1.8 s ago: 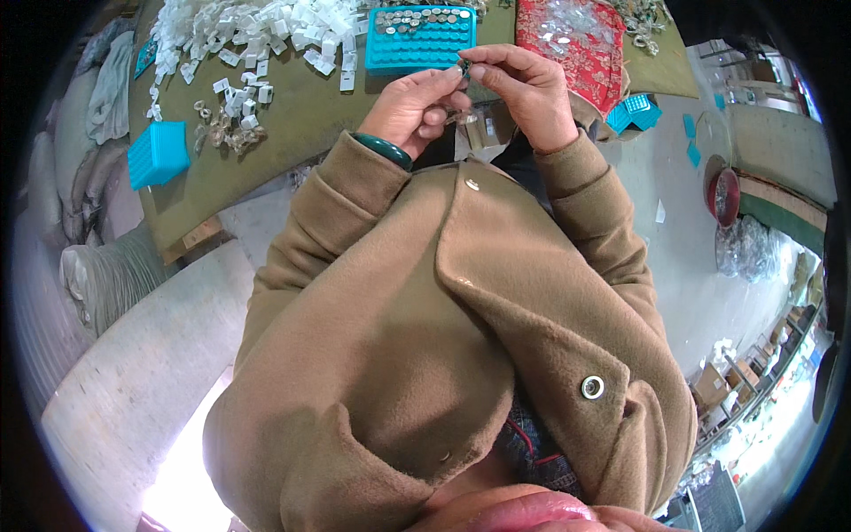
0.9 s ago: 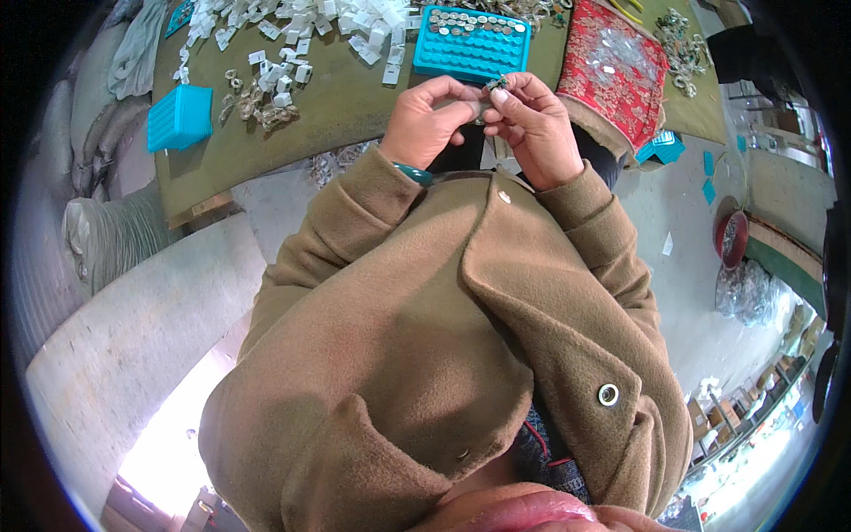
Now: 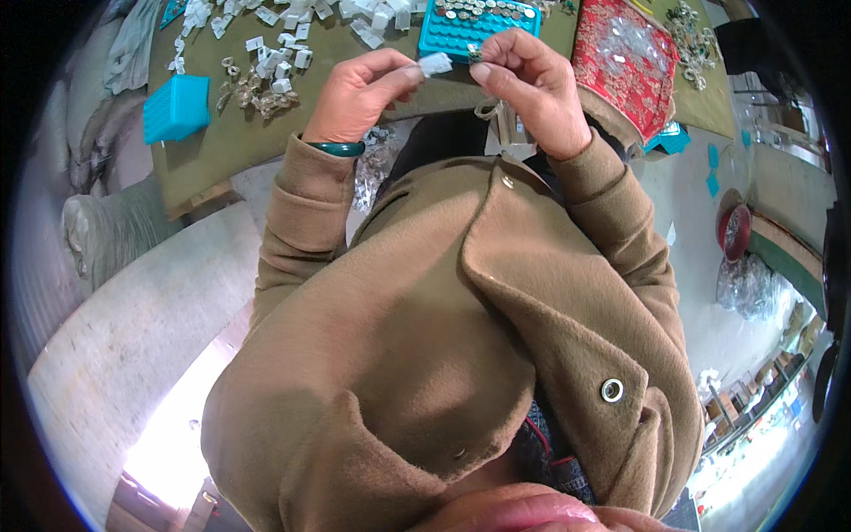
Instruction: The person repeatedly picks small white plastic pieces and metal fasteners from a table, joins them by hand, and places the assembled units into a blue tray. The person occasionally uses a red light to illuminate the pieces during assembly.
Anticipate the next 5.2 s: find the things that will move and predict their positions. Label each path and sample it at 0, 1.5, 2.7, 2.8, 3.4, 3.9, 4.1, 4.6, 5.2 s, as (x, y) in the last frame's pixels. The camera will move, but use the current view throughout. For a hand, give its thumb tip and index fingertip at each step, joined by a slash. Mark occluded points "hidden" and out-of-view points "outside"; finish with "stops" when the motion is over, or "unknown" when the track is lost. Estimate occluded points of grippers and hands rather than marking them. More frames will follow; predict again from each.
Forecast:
LED wire assembly with small circuit board: (481, 82) (486, 88) (472, 70) (473, 68) (491, 89) (502, 79) (502, 83) (484, 79) (476, 72)
small white hinged plastic case: (435, 64) (489, 37) (452, 40) (451, 38) (475, 43) (481, 32) (486, 34) (481, 34) (459, 30)
left hand: (410, 69)/(417, 75) (474, 60)/(478, 37) (434, 46)/(451, 45) (436, 44)/(452, 44) (471, 57)/(482, 56) (475, 45)/(485, 43) (477, 47)/(484, 42) (470, 49)/(478, 43) (451, 39)/(460, 42)
right hand: (479, 75)/(481, 69) (491, 61)/(485, 58) (493, 65)/(499, 56) (500, 62)/(504, 52) (532, 19)/(531, 5) (525, 17)/(530, 7) (513, 32)/(521, 23) (500, 57)/(491, 45) (480, 38)/(481, 7)

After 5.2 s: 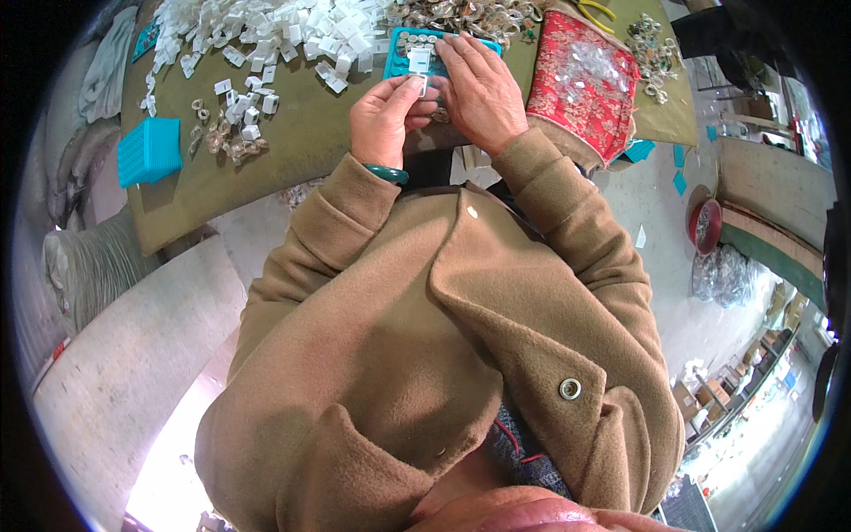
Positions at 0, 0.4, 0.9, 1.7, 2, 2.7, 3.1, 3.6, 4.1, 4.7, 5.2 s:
LED wire assembly with small circuit board: (437, 112) (438, 119) (450, 130) (447, 112) (447, 104) (470, 153) (481, 148) (503, 162) (507, 123) (489, 177) (465, 152)
small white hinged plastic case: (420, 70) (415, 72) (433, 81) (452, 87) (459, 87) (475, 107) (482, 109) (510, 136) (523, 145) (512, 140) (491, 108)
left hand: (413, 81)/(421, 81) (408, 82)/(420, 85) (422, 95)/(435, 94) (443, 108)/(450, 94) (439, 106)/(450, 94) (449, 104)/(469, 108) (462, 97)/(486, 110) (504, 137)/(516, 137) (520, 154)/(519, 140) (500, 132)/(517, 140) (475, 103)/(490, 107)
right hand: (442, 76)/(442, 44) (494, 59)/(492, 34) (481, 73)/(484, 67) (466, 107)/(458, 100) (456, 97)/(471, 70) (486, 93)/(462, 88) (483, 131)/(478, 93) (569, 116)/(570, 104) (565, 113)/(568, 106) (573, 104)/(577, 101) (547, 107)/(534, 87)

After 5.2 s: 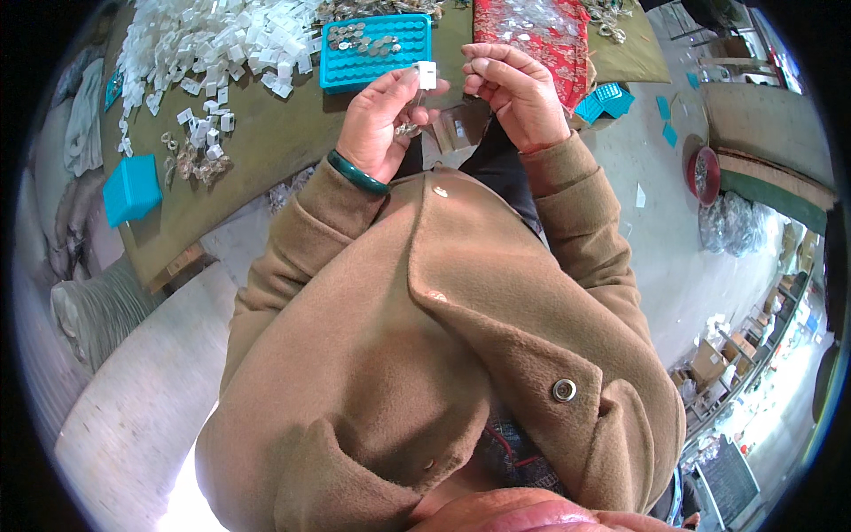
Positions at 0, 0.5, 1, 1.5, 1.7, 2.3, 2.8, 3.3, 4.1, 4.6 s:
LED wire assembly with small circuit board: (410, 125) (391, 126) (383, 128) (369, 132) (373, 131) hidden hidden hidden hidden hidden
small white hinged plastic case: (427, 76) (411, 75) (398, 82) (391, 83) (397, 87) (220, 128) hidden hidden hidden hidden
left hand: (408, 75)/(426, 76) (389, 69)/(414, 75) (380, 73)/(404, 73) (372, 74)/(389, 79) (384, 78)/(397, 86) (227, 126)/(212, 115) (222, 120)/(212, 107) (347, 79)/(349, 61) (397, 54)/(413, 47) (357, 43)/(375, 32)
right hand: (484, 62)/(467, 46) (425, 78)/(427, 64) (410, 78)/(410, 77) (408, 77)/(406, 74) (411, 82)/(409, 75) (460, 5)/outside (474, 1)/outside outside outside outside

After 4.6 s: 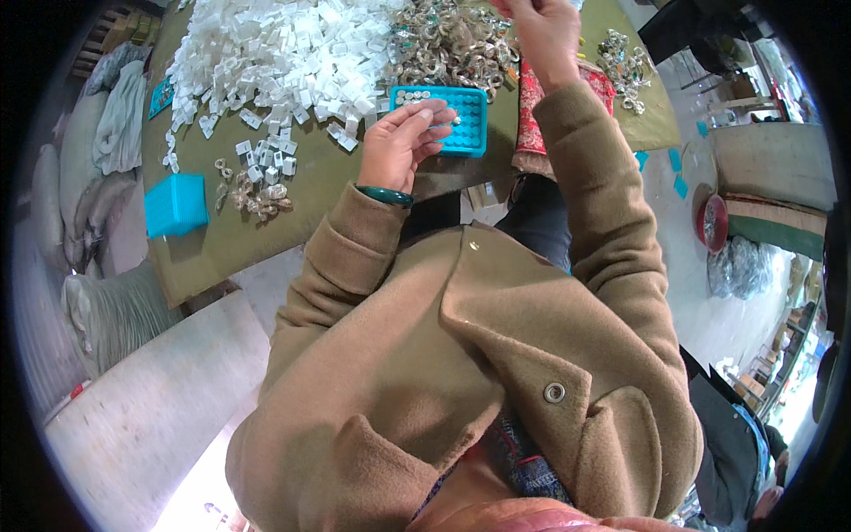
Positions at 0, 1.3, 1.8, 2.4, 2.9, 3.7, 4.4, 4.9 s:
LED wire assembly with small circuit board: hidden (467, 149) (455, 165) (441, 152) (426, 180) (417, 166) stops
small white hinged plastic case: hidden hidden hidden hidden hidden (363, 123) (403, 117) (397, 115)
left hand: (425, 112)/(439, 103) (449, 113)/(464, 114) (449, 140)/(458, 145) (442, 160)/(441, 160) (420, 186)/(424, 187) (347, 120)/(353, 113) (400, 145)/(398, 120) (395, 139)/(396, 119)
right hand: outside (496, 116)/(493, 95) (482, 134)/(471, 116) (449, 151)/(447, 144) (436, 161)/(436, 155) (412, 142)/(412, 141) (421, 148)/(416, 148) (419, 148)/(410, 125)

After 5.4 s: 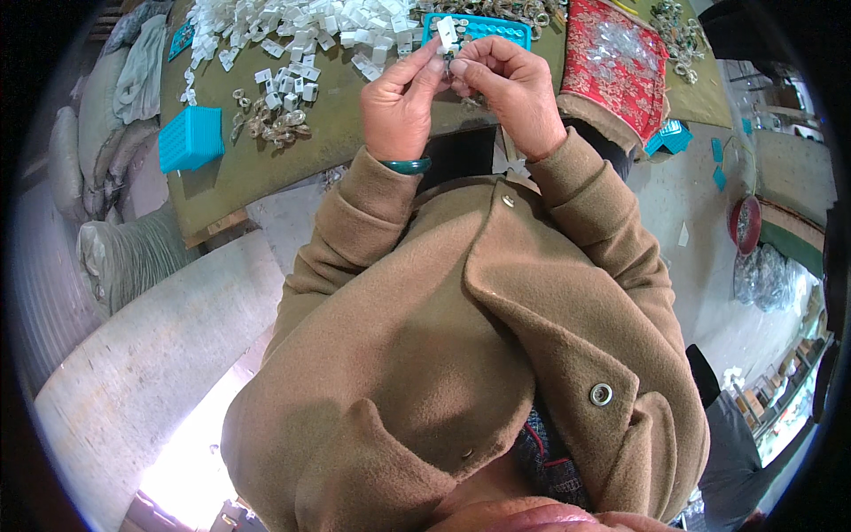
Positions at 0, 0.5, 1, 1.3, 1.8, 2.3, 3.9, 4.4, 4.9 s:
LED wire assembly with small circuit board: (459, 82) (468, 92) (456, 87) (461, 98) (464, 110) (470, 110) (456, 86) (476, 107) (462, 82)
small white hinged plastic case: (447, 40) (438, 56) (431, 64) (423, 63) (434, 79) (444, 68) (456, 69) (462, 66) (455, 61)
left hand: (437, 62)/(441, 41) (433, 63)/(436, 57) (408, 60)/(424, 53) (399, 62)/(422, 61) (437, 91)/(447, 83) (447, 82)/(456, 75) (450, 91)/(454, 78) (453, 76)/(464, 78) (452, 76)/(461, 73)
right hand: (457, 65)/(457, 64) (468, 75)/(454, 64) (471, 66)/(468, 56) (468, 75)/(460, 73) (491, 34)/(494, 27) (485, 55)/(482, 49) (469, 90)/(465, 82) (499, 48)/(506, 40) (508, 52)/(502, 42)

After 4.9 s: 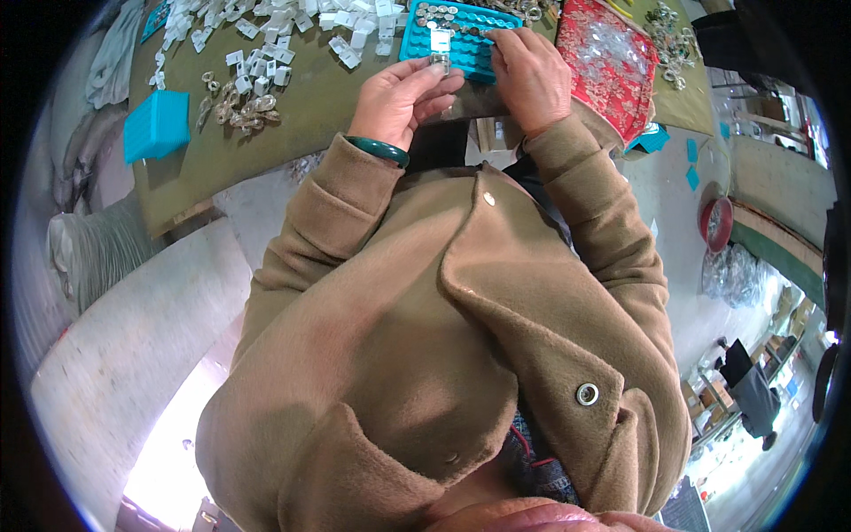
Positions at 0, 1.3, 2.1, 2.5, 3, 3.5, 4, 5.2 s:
LED wire assembly with small circuit board: (445, 72) (457, 75) (478, 121) (507, 122) (531, 97) (499, 144) (501, 143) (561, 119)
small white hinged plastic case: (440, 49) (455, 50) (475, 75) (499, 92) (539, 116) (530, 107) (521, 97) (566, 65)
left hand: (436, 65)/(445, 62) (439, 69)/(455, 63) (451, 64)/(470, 76) (481, 80)/(498, 96) (537, 118)/(540, 110) (524, 98)/(535, 112) (508, 87)/(531, 100) (553, 56)/(571, 62)
right hand: (496, 44)/(491, 33) (467, 53)/(464, 50) (489, 81)/(469, 58) (512, 106)/(510, 82) (588, 80)/(589, 71) (588, 76)/(592, 68) (585, 88)/(573, 68) (585, 67)/(588, 57)

